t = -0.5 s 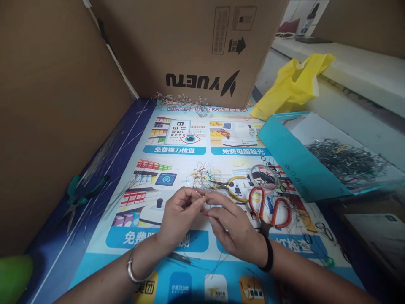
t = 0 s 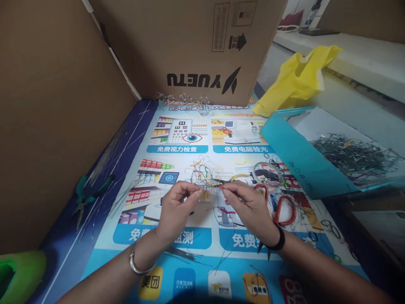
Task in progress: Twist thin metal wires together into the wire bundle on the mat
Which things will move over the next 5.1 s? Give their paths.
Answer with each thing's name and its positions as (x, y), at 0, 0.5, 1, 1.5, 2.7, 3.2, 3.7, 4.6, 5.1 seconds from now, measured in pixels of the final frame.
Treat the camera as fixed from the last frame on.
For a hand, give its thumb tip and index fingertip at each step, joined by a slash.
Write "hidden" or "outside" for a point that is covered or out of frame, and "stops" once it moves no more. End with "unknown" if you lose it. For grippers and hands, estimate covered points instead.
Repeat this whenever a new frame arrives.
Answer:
bundle of thin colored looped wires: (203, 180) (204, 182) (206, 182) (206, 183) (207, 185) (206, 187) (198, 195) (198, 201) (197, 208)
left hand: (200, 192)/(195, 192) (199, 195)/(194, 194) (198, 197)/(194, 195) (199, 197)/(194, 195) (202, 199)/(209, 197) (200, 198)/(209, 197) (190, 185)/(189, 194) (197, 191)/(198, 190) (193, 199)/(197, 205)
right hand: (225, 192)/(221, 192) (220, 204)/(213, 200) (221, 202)/(214, 199) (220, 204)/(213, 202) (212, 198)/(205, 201) (211, 198)/(206, 203) (205, 188)/(204, 194) (203, 188)/(202, 194) (198, 199)/(202, 207)

